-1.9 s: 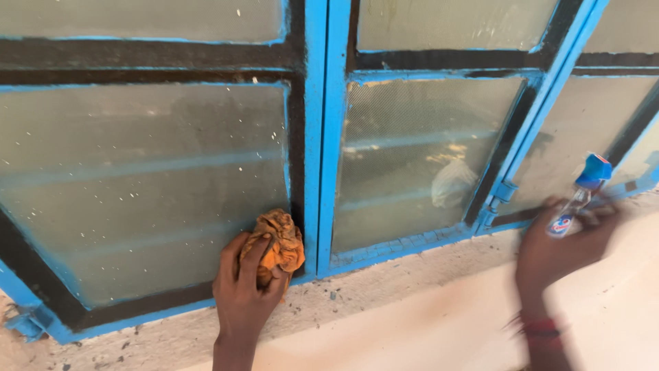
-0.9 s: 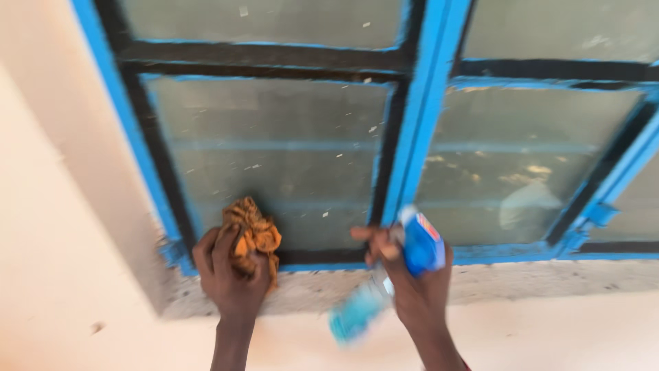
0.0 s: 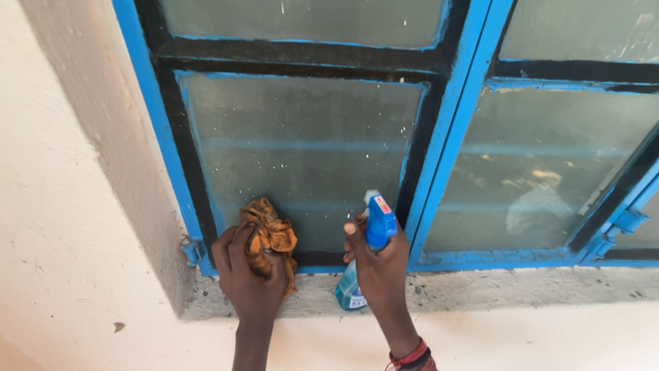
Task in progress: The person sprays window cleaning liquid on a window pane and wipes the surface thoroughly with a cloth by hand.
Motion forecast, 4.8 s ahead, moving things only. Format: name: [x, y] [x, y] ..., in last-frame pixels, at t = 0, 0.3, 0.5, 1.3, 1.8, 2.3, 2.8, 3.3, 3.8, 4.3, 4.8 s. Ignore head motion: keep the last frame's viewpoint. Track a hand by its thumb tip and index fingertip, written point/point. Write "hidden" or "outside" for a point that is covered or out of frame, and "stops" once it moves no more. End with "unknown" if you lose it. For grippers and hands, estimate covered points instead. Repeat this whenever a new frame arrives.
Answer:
orange cloth: [268, 237] [271, 237] [269, 241] [223, 248] [226, 247] [224, 245] [213, 255] [210, 260] [210, 259] [215, 257] [216, 258]
blue glass cleaner spray bottle: [366, 256] [385, 267] [373, 275] [323, 306] [288, 293] [269, 307] [310, 305] [348, 288] [396, 286] [428, 285] [436, 275]
left hand: [265, 249]/[249, 227] [267, 252]/[251, 229] [266, 254]/[250, 231] [226, 262]/[196, 244] [226, 263]/[199, 245] [224, 263]/[198, 245] [214, 277]/[187, 263] [207, 274]/[187, 266] [207, 271]/[191, 262] stops
right hand: [348, 224]/[355, 222] [370, 242]/[377, 242] [356, 253]/[369, 251] [293, 294]/[322, 275] [262, 299]/[292, 272] [254, 315]/[283, 269] [296, 292]/[313, 278] [322, 275]/[340, 272] [372, 266]/[382, 268] [423, 258]/[426, 248] [435, 247]/[434, 230]

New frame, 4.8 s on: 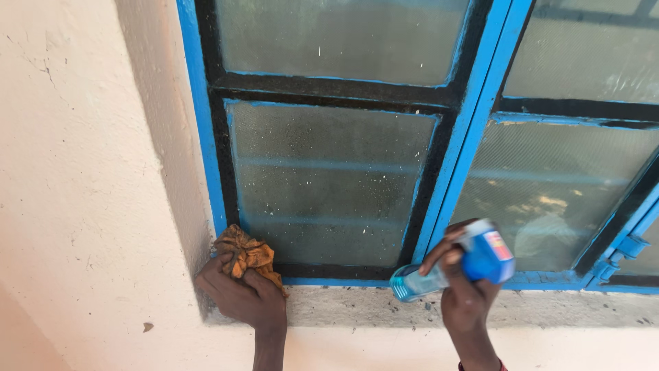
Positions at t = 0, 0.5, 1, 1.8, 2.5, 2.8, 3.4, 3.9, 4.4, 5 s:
orange cloth: [247, 256] [247, 254] [245, 254] [243, 259] [229, 258] [228, 258] [231, 256] [239, 254] [241, 253] [246, 251]
blue glass cleaner spray bottle: [453, 266] [405, 276] [433, 286] [422, 285] [354, 276] [336, 274] [339, 276] [504, 275] [496, 267] [498, 268]
left hand: [242, 268]/[227, 256] [245, 268]/[227, 256] [243, 269]/[227, 254] [239, 272]/[218, 260] [229, 274]/[208, 266] [230, 273]/[207, 265] [232, 273]/[210, 264] [238, 271]/[220, 258] [237, 269]/[221, 256] [245, 270]/[225, 255]
right hand: [448, 250]/[447, 236] [378, 270]/[387, 262] [402, 275]/[411, 264] [396, 293]/[406, 285] [329, 284]/[343, 269] [308, 290]/[326, 273] [314, 290]/[326, 273] [499, 234]/[517, 239] [476, 254]/[508, 246] [493, 288]/[546, 286]

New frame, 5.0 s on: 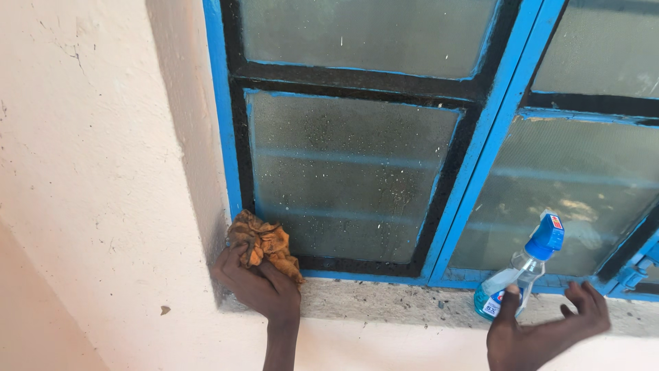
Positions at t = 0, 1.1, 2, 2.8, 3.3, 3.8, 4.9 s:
orange cloth: [263, 243] [415, 246] [395, 260] [382, 271] [381, 265] [389, 259] [384, 262]
left hand: [260, 262]/[242, 246] [296, 258]/[305, 255] [298, 254]/[308, 253] [294, 255]/[306, 253] [305, 255]/[314, 254] [302, 253]/[313, 255] [308, 250]/[318, 252]
right hand: [513, 292]/[571, 293] [408, 260]/[417, 235] [391, 271]/[395, 251] [379, 283]/[378, 261] [379, 280]/[378, 256] [387, 270]/[395, 249] [382, 274]/[387, 254]

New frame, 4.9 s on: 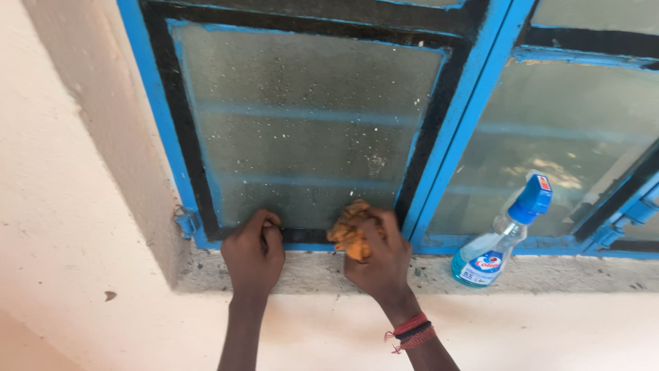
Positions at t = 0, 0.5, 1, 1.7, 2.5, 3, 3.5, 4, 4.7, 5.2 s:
orange cloth: [353, 230] [355, 221] [368, 221] [364, 231] [348, 229] [339, 233] [339, 232] [356, 219] [377, 221] [381, 221]
left hand: [267, 221]/[279, 222] [335, 228]/[343, 235] [382, 233]/[393, 239] [334, 246]/[348, 251] [255, 215]/[265, 215] [250, 212]/[262, 213] [250, 211]/[261, 212] [248, 214]/[261, 213] stops
right hand: [351, 243]/[356, 221] [352, 231]/[360, 207] [366, 230]/[373, 208] [361, 238]/[370, 219] [350, 242]/[352, 219] [339, 250]/[341, 228] [342, 249]/[340, 225] [357, 232]/[365, 209] [378, 227]/[392, 199] [375, 219]/[395, 199]

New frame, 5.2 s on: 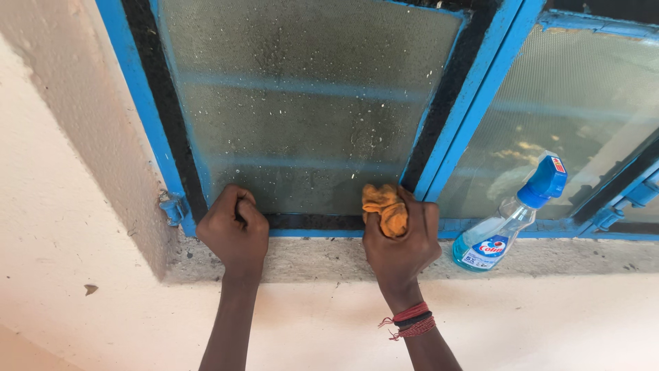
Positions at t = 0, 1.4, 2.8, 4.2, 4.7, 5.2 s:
orange cloth: [385, 209] [393, 211] [351, 218] [320, 230] [321, 227] [323, 218]
right hand: [378, 207]/[401, 186] [384, 208]/[405, 194] [350, 230]/[357, 206] [335, 250]/[305, 225] [328, 241]/[311, 222] [329, 229]/[319, 205]

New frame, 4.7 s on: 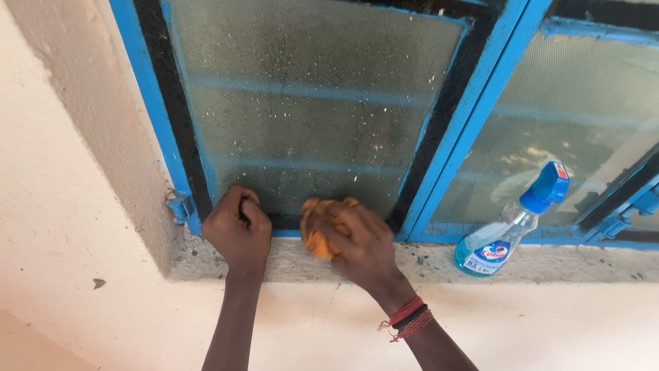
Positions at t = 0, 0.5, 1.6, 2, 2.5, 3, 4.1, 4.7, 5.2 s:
orange cloth: [324, 227] [326, 218] [315, 214] [326, 210] [304, 225] [337, 205] [354, 197] [313, 210] [304, 227]
right hand: [330, 241]/[314, 222] [332, 230]/[322, 205] [317, 229]/[308, 203] [326, 224]/[327, 193] [315, 237]/[297, 211] [332, 217]/[341, 190] [346, 202]/[362, 176] [318, 225]/[312, 195] [319, 243]/[297, 217]

